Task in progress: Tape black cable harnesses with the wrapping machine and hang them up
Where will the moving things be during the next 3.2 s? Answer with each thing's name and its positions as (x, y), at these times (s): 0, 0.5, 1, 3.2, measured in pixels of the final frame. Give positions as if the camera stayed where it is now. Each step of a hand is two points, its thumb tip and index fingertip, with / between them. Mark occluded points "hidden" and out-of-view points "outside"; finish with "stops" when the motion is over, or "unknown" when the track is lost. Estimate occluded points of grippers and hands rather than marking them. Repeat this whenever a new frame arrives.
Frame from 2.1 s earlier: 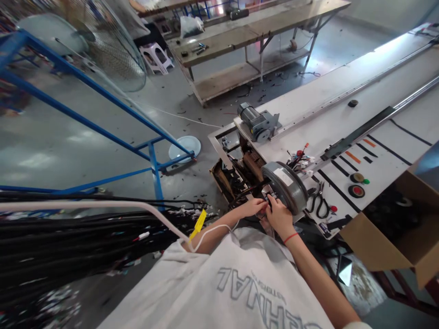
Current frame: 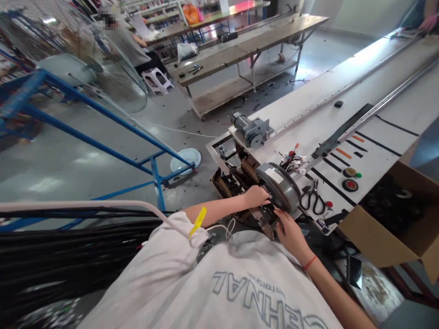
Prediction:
black cable harness: (265, 198) (262, 195) (255, 188) (266, 190)
left hand: (270, 203)/(262, 203) (261, 199)/(257, 204) (254, 189)/(255, 193) (270, 172)/(280, 173)
right hand: (279, 223)/(271, 211) (260, 198)/(263, 201) (266, 202)/(265, 210) (314, 143)/(316, 152)

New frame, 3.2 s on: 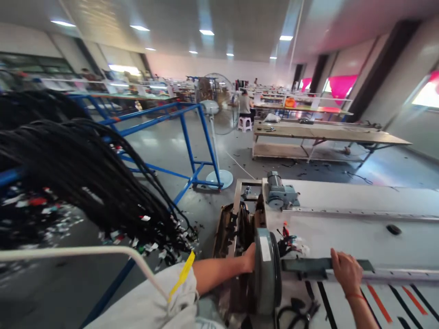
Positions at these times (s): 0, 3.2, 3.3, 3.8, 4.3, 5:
black cable harness: (252, 262) (226, 263) (226, 263) (226, 263) (226, 263) (238, 268)

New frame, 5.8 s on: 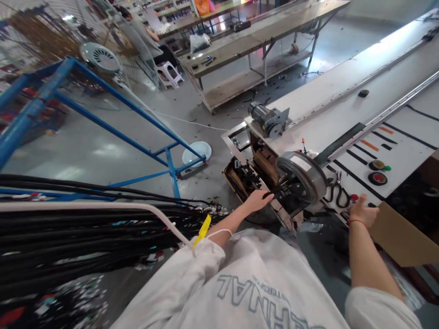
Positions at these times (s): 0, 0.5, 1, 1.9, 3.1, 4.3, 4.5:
black cable harness: (272, 192) (267, 193) (276, 191) (272, 196) (266, 201) stops
left hand: (273, 194)/(270, 200) (264, 196)/(263, 205) (275, 193)/(273, 203) (268, 203)/(264, 210) (260, 211)/(255, 215) (269, 214)/(262, 215) (261, 213)/(253, 217)

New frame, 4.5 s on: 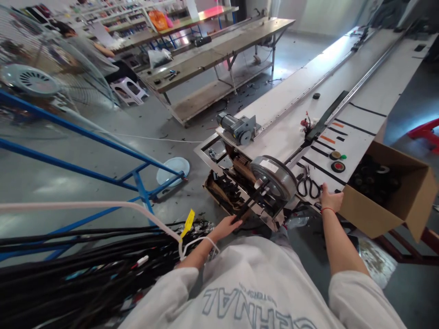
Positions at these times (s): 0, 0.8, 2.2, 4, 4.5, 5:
black cable harness: (246, 208) (256, 200) (260, 188) hidden (256, 206) (261, 190)
left hand: (243, 220)/(237, 226) (255, 204)/(253, 212) (263, 192)/(263, 188) unknown
right hand: (322, 184)/(337, 192) (323, 184)/(337, 192) (257, 148)/(265, 157) unknown

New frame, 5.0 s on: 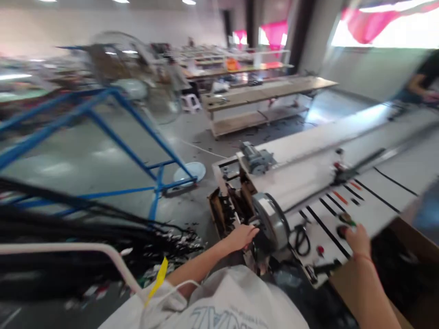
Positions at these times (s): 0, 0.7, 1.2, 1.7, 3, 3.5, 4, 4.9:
black cable harness: (252, 228) (252, 229) (246, 243) (246, 227) (248, 220) stops
left hand: (260, 230)/(252, 240) (258, 235)/(255, 238) (250, 253)/(237, 257) (248, 230)/(243, 241) (245, 224)/(244, 232) (245, 225)/(245, 233) (246, 225)/(245, 233) (249, 224)/(246, 232)
right hand: (353, 230)/(350, 223) (348, 234)/(356, 228) (347, 234)/(356, 228) (335, 224)/(340, 217) (248, 228)/(253, 233) (247, 228)/(250, 233) unknown

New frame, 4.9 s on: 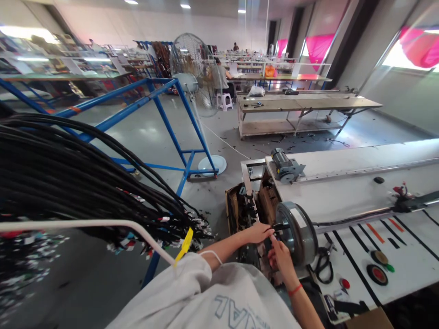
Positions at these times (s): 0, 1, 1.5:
right hand: (273, 232)/(271, 244) (276, 234)/(274, 244) (273, 231)/(270, 233)

